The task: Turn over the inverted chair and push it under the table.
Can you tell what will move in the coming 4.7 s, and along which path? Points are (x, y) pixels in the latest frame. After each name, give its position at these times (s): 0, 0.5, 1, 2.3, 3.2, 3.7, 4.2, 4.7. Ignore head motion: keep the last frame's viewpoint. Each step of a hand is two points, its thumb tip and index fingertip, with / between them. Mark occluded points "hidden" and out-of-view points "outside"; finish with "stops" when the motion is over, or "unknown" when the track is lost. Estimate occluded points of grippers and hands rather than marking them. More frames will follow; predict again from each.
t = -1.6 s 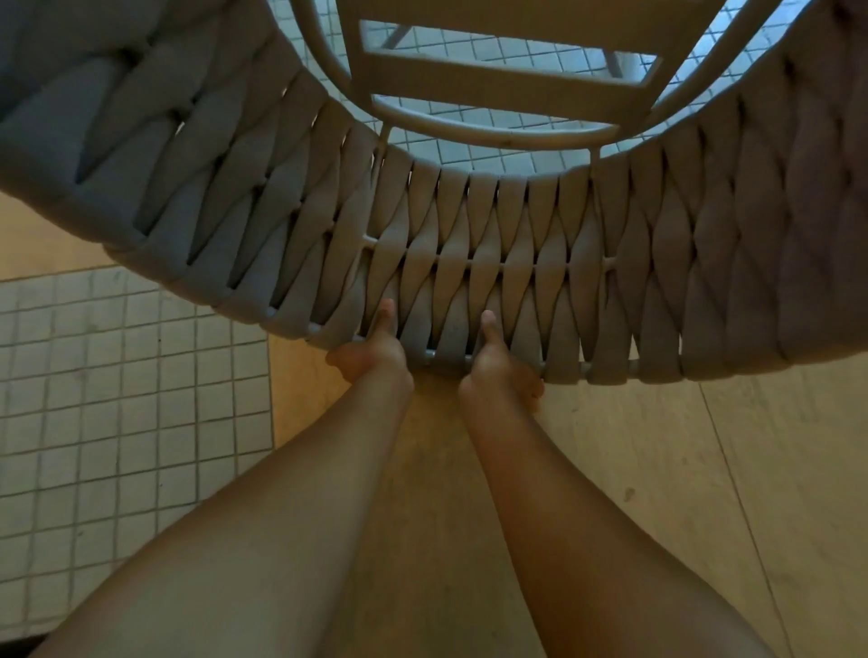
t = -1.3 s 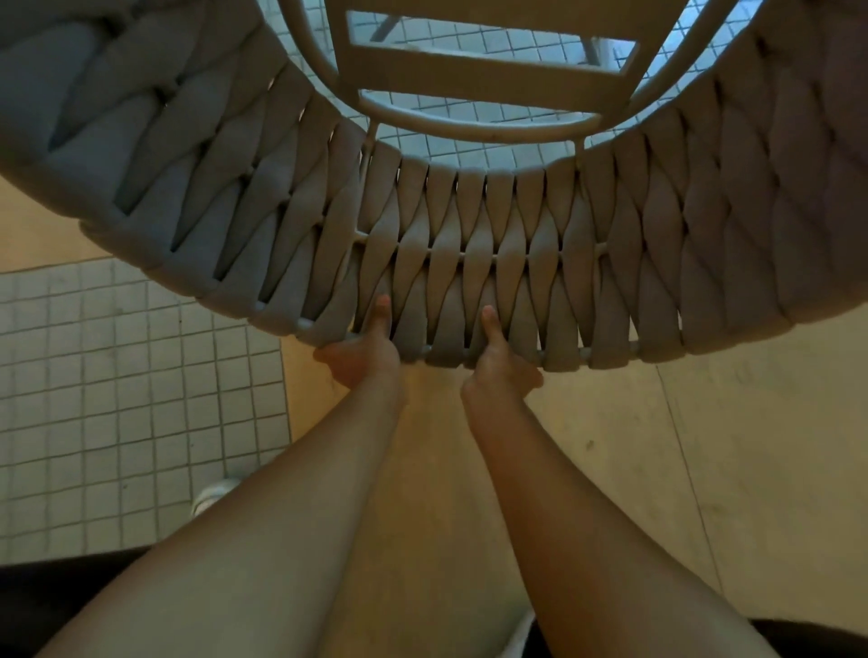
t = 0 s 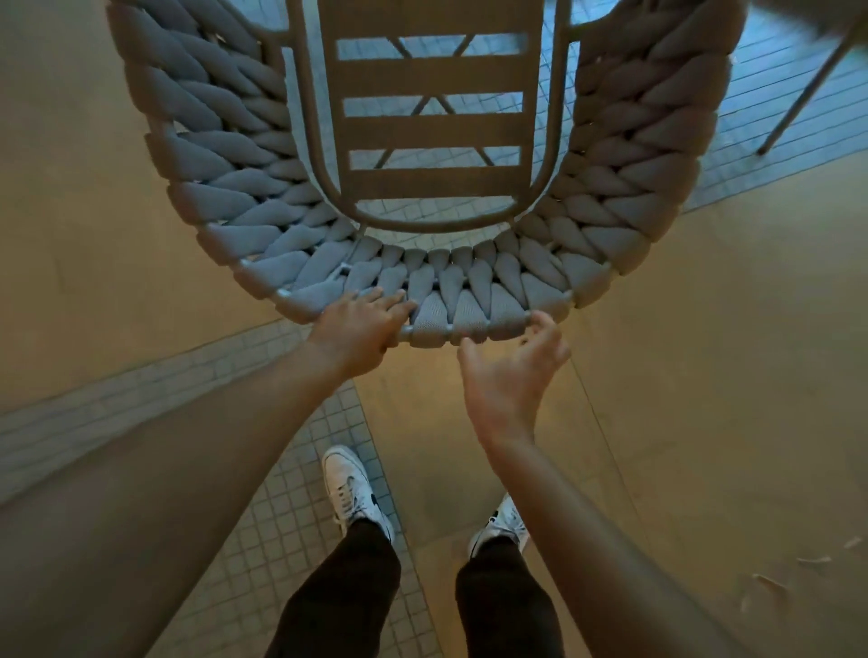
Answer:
woven chair with bare slatted seat: (434, 149) (432, 115) (439, 59) outside outside outside outside outside
left hand: (389, 331)/(413, 292) (333, 257)/(367, 240) (334, 184)/(346, 164) outside outside outside outside outside
right hand: (463, 339)/(526, 314) (401, 274)/(421, 248) (378, 188)/(403, 170) (399, 14)/(432, 23) outside outside outside outside

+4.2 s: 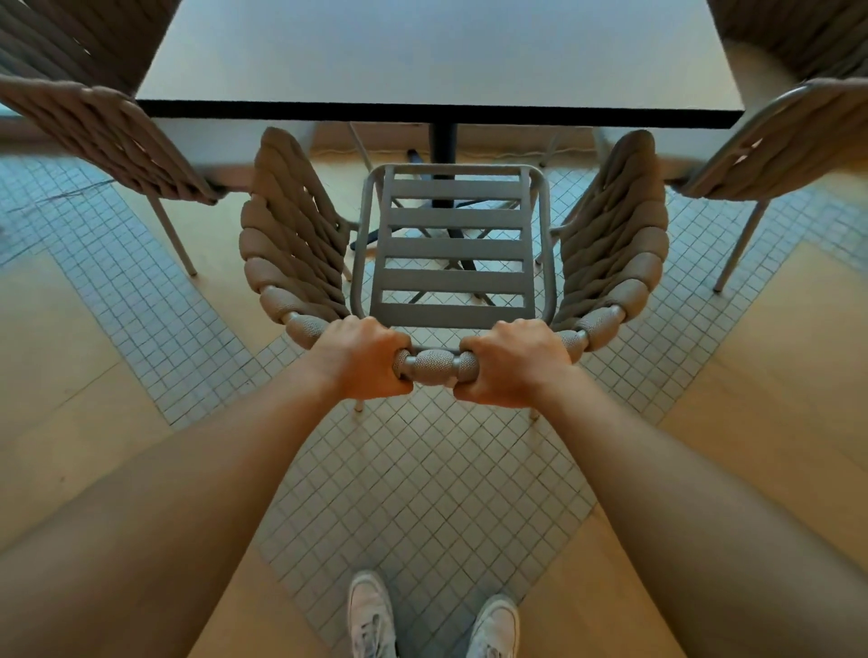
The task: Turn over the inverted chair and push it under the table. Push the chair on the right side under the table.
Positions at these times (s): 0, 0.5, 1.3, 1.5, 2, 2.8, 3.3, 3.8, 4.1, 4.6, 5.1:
woven chair with bare slatted seat: (454, 254) (445, 252) (462, 249) (462, 251) (464, 268) stops
left hand: (415, 377)/(413, 359) (410, 369)/(405, 356) (425, 357)/(423, 340) (423, 366)/(420, 348) (393, 318)/(305, 304) (380, 320)/(293, 315) (469, 344)/(431, 298) outside/(786, 356) outside outside outside
right hand: (451, 380)/(468, 363) (444, 376)/(458, 351) (462, 368)/(478, 350) (462, 376)/(479, 356) (499, 323)/(548, 277) (521, 324)/(632, 308) (590, 436)/(661, 382) outside outside outside outside

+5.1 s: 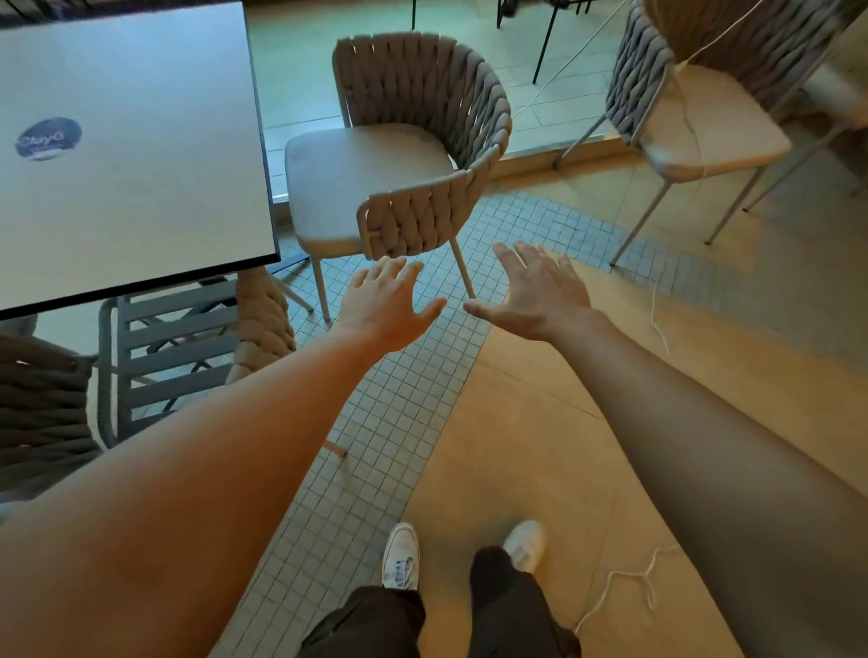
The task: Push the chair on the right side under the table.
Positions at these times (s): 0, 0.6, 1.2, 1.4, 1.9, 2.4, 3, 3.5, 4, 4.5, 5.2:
woven chair with cushioned seat: (387, 170) (387, 170) (387, 170) (387, 170) (387, 170) (387, 170) (392, 148) (390, 153) (392, 140) (387, 137) (395, 110)
left hand: (444, 299)/(417, 260) (529, 200)/(488, 178) (519, 148)/(484, 141) (507, 138)/(472, 132) (480, 146)/(444, 147) (503, 156)/(469, 161) (489, 168)/(466, 183) (484, 181)/(462, 196) (502, 151)/(473, 161) (488, 139)/(465, 148) (457, 131)/(461, 165)
right hand: (465, 300)/(499, 239) (557, 202)/(560, 144) (539, 153)/(529, 108) (524, 138)/(513, 99) (504, 140)/(471, 110) (514, 151)/(473, 146) (495, 147)/(491, 145) (487, 161)/(483, 163) (496, 138)/(476, 144) (480, 120)/(476, 122) (449, 99)/(443, 66)

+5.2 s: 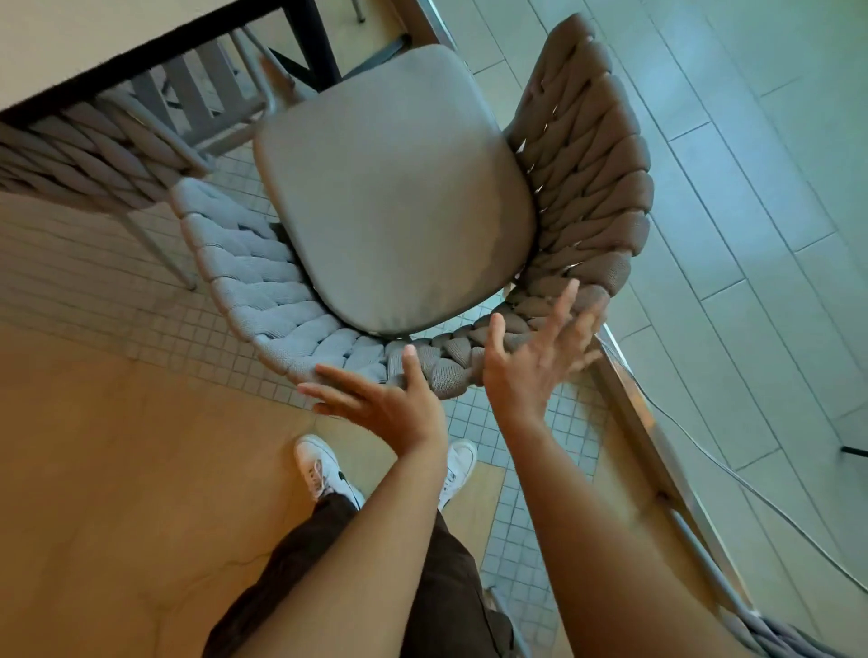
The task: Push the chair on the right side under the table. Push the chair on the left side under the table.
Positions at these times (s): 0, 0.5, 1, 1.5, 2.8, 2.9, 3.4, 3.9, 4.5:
woven chair with cushioned seat: (414, 217) (409, 212) (410, 201) (415, 187) stops
left hand: (409, 347)/(320, 368) (391, 358)/(324, 375) (391, 339)/(320, 358) (386, 333)/(301, 350) (109, 365)/(101, 310) (33, 364)/(27, 308) outside outside outside
right hand: (498, 316)/(575, 284) (497, 322)/(537, 323) (495, 305)/(540, 308) (496, 304)/(582, 288) (138, 363)/(195, 306) (58, 363)/(124, 297) outside outside outside

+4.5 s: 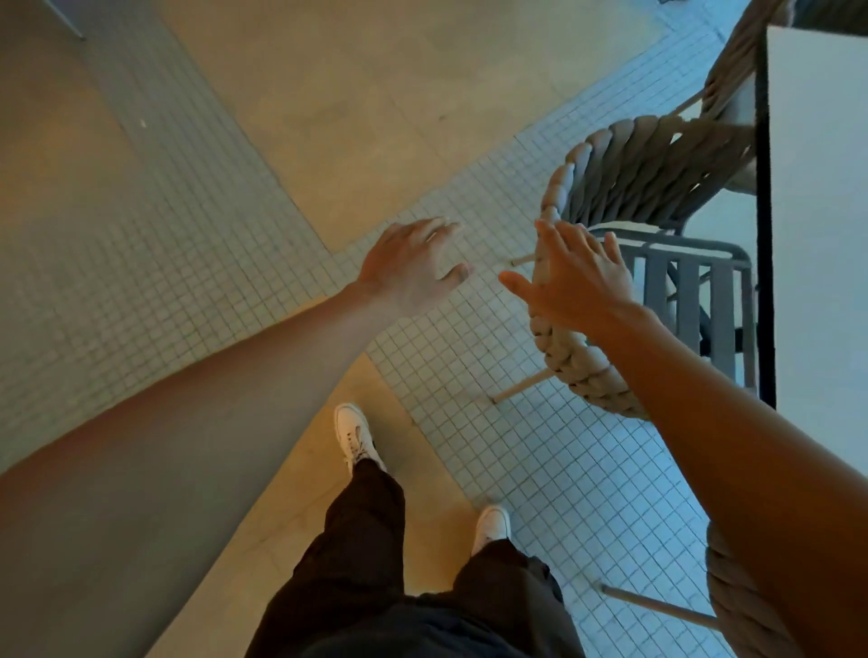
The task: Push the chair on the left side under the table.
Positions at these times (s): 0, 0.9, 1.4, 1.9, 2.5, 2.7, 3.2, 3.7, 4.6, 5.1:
woven chair with cushioned seat: (749, 68) (749, 68) (749, 68) (749, 68) (749, 68) (749, 68) (749, 68) (749, 68) (749, 68) (848, 64)
left hand: (470, 262)/(455, 220) (411, 57)/(418, 29) outside outside outside outside outside outside outside outside
right hand: (502, 270)/(544, 219) (433, 70)/(486, 49) outside outside outside outside outside outside outside outside

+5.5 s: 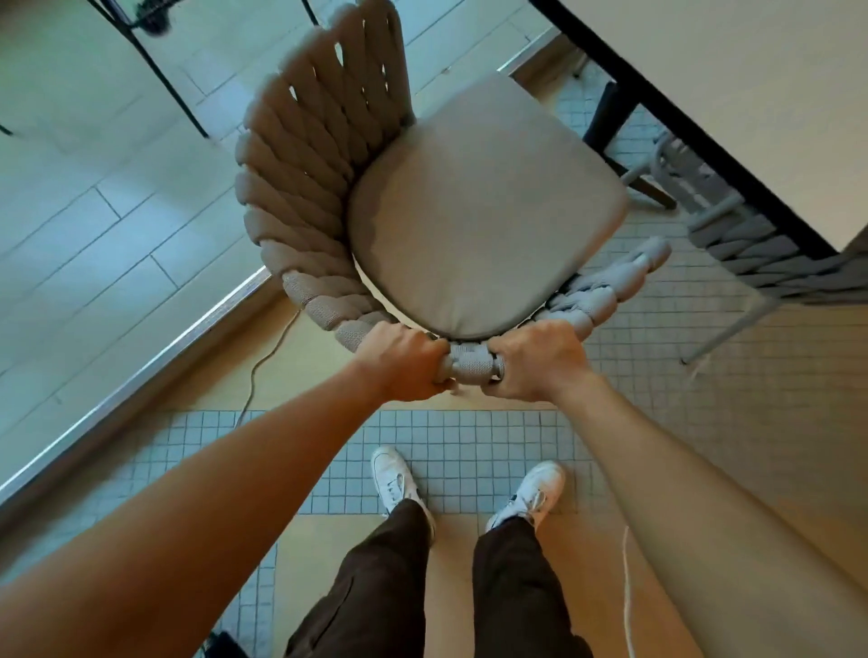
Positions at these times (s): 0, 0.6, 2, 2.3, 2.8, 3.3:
woven chair with cushioned seat: (454, 210) (475, 218) (487, 201) (486, 202) (483, 201) (491, 203)
left hand: (455, 379)/(438, 353) (482, 390)/(464, 359) (438, 360)/(434, 319) (471, 381)/(459, 326) (496, 374)/(477, 327) (509, 342)/(472, 336)
right hand: (488, 393)/(508, 366) (507, 397)/(530, 377) (457, 361)/(486, 340) (485, 338)/(511, 342) (527, 316)/(543, 333) (530, 329)/(531, 341)

